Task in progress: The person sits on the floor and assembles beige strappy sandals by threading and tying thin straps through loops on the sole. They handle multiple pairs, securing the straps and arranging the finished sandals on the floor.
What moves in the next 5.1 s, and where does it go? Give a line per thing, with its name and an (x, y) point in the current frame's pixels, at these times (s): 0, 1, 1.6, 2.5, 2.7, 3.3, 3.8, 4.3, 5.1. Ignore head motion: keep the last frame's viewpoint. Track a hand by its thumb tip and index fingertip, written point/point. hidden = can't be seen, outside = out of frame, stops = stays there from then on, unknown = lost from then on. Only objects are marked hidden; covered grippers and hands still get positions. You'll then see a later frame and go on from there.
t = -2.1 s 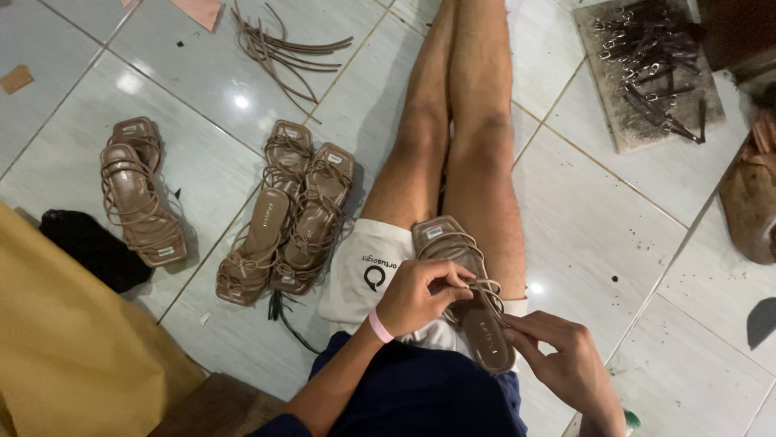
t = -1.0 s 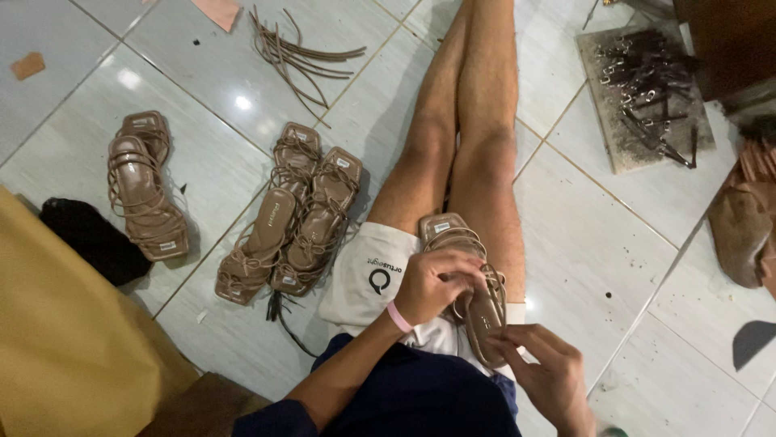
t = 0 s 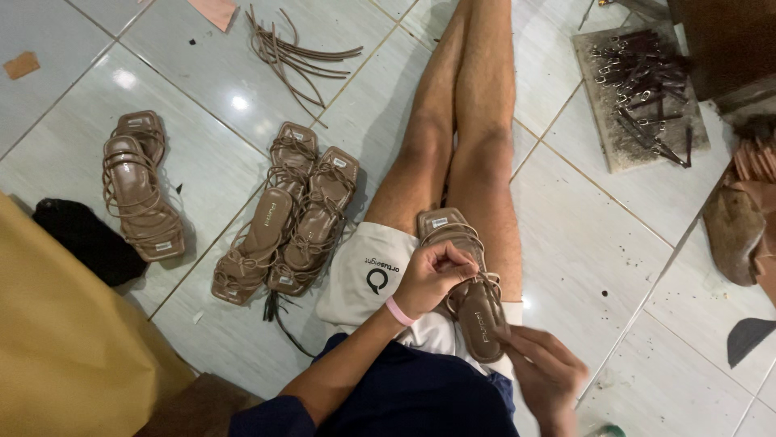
thin beige strap: (491, 291) (474, 299) (475, 287) (486, 287) (488, 298) (507, 285) (472, 274) stops
left hand: (476, 269)/(467, 268) (472, 275)/(466, 272) (474, 275)/(475, 271) (460, 265)/(463, 267) (456, 262)/(457, 267) (460, 264)/(462, 265) (453, 284)/(451, 240) (448, 275)/(459, 259) (458, 276)/(463, 239)
right hand: (504, 341)/(506, 332) (462, 307)/(457, 301) (489, 280)/(486, 270) (536, 303)/(533, 309) (543, 334)/(538, 340) (540, 319)/(555, 300) (475, 286)/(467, 271) (474, 292)/(465, 272) (473, 289)/(473, 278)

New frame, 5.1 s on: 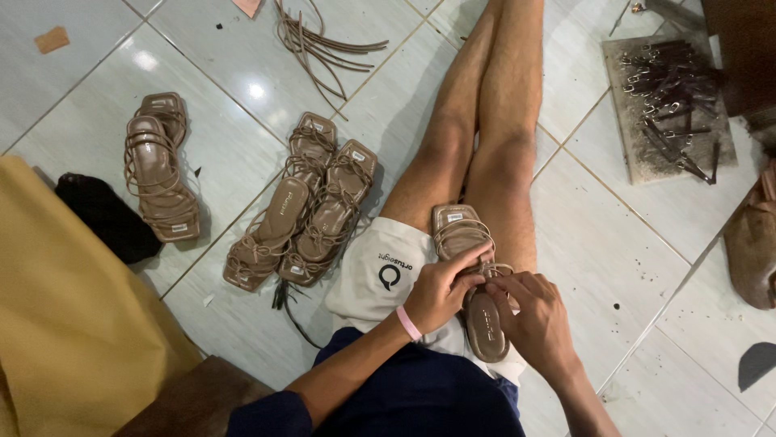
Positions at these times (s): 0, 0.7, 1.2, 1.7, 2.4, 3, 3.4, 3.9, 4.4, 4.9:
beige strappy sandal: (474, 280) (474, 279) (473, 281) (473, 281) (472, 278) (469, 276) (467, 274) (467, 271) stops
thin beige strap: (490, 274) (494, 272) (496, 278) (502, 286) (525, 290) (498, 278) (490, 270) (485, 268) (477, 257) (474, 254)
left hand: (480, 278)/(490, 241) (488, 270)/(495, 251) (480, 271)/(494, 260) (481, 277)/(483, 255) (482, 276)/(488, 255) (473, 271)/(472, 254) (474, 271)/(470, 247) (477, 274)/(475, 248) (471, 266)/(461, 248) (466, 263)/(465, 249)
right hand: (493, 292)/(494, 282) (499, 281)/(506, 278) (500, 299)/(506, 299) (526, 313)/(533, 302) (520, 284)/(521, 266) (534, 274)/(539, 263) (509, 281)/(505, 272) (502, 281)/(496, 263) (492, 260)/(491, 249) (477, 270)/(481, 239)

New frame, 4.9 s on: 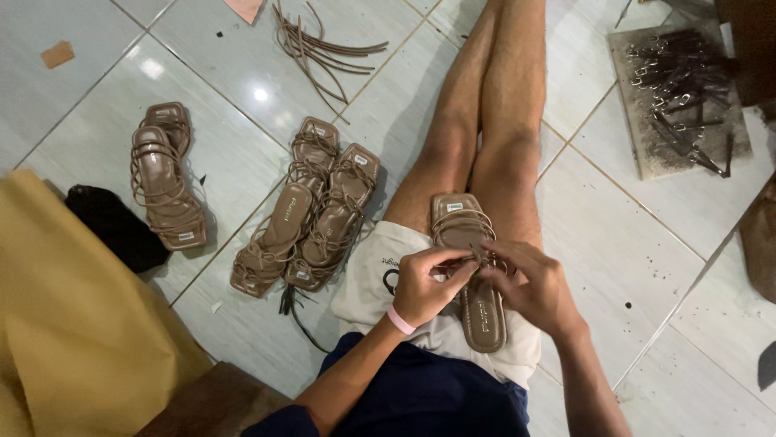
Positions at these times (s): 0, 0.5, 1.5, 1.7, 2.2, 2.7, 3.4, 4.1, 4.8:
thin beige strap: (480, 259) (472, 263) (466, 273) (469, 273) (476, 272) (471, 272) (469, 276) (468, 281) (469, 286)
left hand: (471, 268)/(471, 253) (461, 269)/(463, 258) (419, 315)/(427, 291) (419, 271)/(458, 275) (463, 297)/(475, 290) (453, 289)/(464, 282) (455, 282)/(457, 276) (460, 286)/(458, 282) (468, 297)/(458, 291)
right hand: (483, 275)/(487, 243) (469, 278)/(477, 249) (476, 283)/(485, 257) (479, 283)/(485, 254) (481, 280)/(483, 255) (481, 273)/(485, 253) (474, 286)/(478, 261) (469, 291)/(471, 264) (480, 293)/(472, 271)

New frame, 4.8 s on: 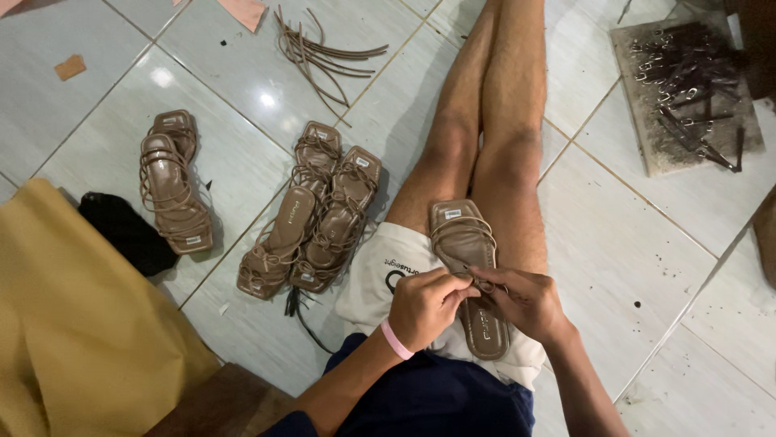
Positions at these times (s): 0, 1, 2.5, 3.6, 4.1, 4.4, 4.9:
thin beige strap: (477, 282) (474, 278) (484, 267) (484, 268) (482, 269) (480, 271) (480, 264)
left hand: (475, 292)/(465, 287) (466, 288)/(457, 286) (491, 300)/(481, 249) (480, 284)/(472, 268) (471, 290)/(477, 249) (480, 289)/(475, 248) (478, 261)/(475, 256)
right hand: (488, 289)/(480, 267) (491, 286)/(485, 262) (503, 271)/(498, 259) (495, 257)/(488, 252) (505, 259)/(497, 250) (508, 261)/(504, 240) (477, 271)/(483, 254)

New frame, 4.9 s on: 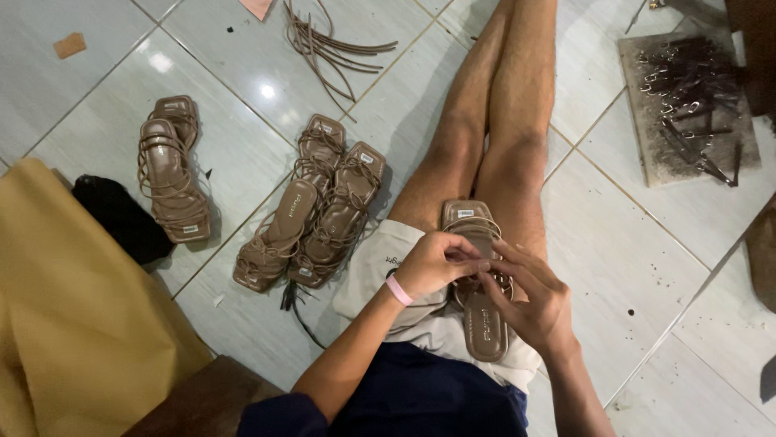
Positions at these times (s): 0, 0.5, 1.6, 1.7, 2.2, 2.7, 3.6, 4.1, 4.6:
thin beige strap: (487, 269) (480, 268) (474, 269) (473, 268) (470, 271) (477, 269) (470, 269) (478, 268) (477, 263)
left hand: (485, 267)/(481, 262) (471, 260)/(471, 259) (473, 262)/(470, 264) (470, 261)/(467, 265) (462, 259)/(458, 258) (474, 268)/(471, 262) (461, 261)/(459, 264) (469, 269)/(465, 254) (475, 259)/(472, 256)
right hand: (485, 277)/(493, 260) (476, 274)/(485, 263) (476, 274)/(482, 260) (476, 275)/(484, 262) (470, 281)/(476, 259) (476, 283)/(477, 254) (469, 276)/(476, 262) (472, 287)/(476, 247) (471, 277)/(477, 251)

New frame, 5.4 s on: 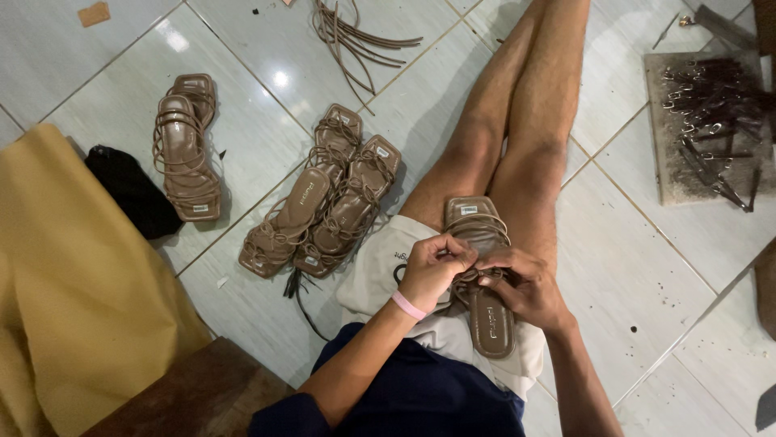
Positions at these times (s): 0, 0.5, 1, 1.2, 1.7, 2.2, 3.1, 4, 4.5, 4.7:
thin beige strap: (478, 267) (491, 267) (494, 271) (490, 273) (490, 273) (487, 263) (487, 270) stops
left hand: (472, 255)/(466, 259) (484, 267)/(482, 260) (490, 279)/(491, 265) (480, 275)/(484, 268) (479, 264)/(483, 245) (486, 252)/(481, 258) (478, 283)/(479, 249) (476, 290)/(480, 247) (483, 292)/(484, 255) (493, 294)/(494, 265)
right hand: (479, 283)/(480, 264) (479, 284)/(498, 246) (505, 281)/(500, 274) (501, 283)/(496, 279) (496, 277)/(504, 267) (487, 269)/(494, 256) (510, 268)/(501, 255) (513, 266)/(508, 252) (502, 279)/(500, 262) (499, 275)/(500, 264)

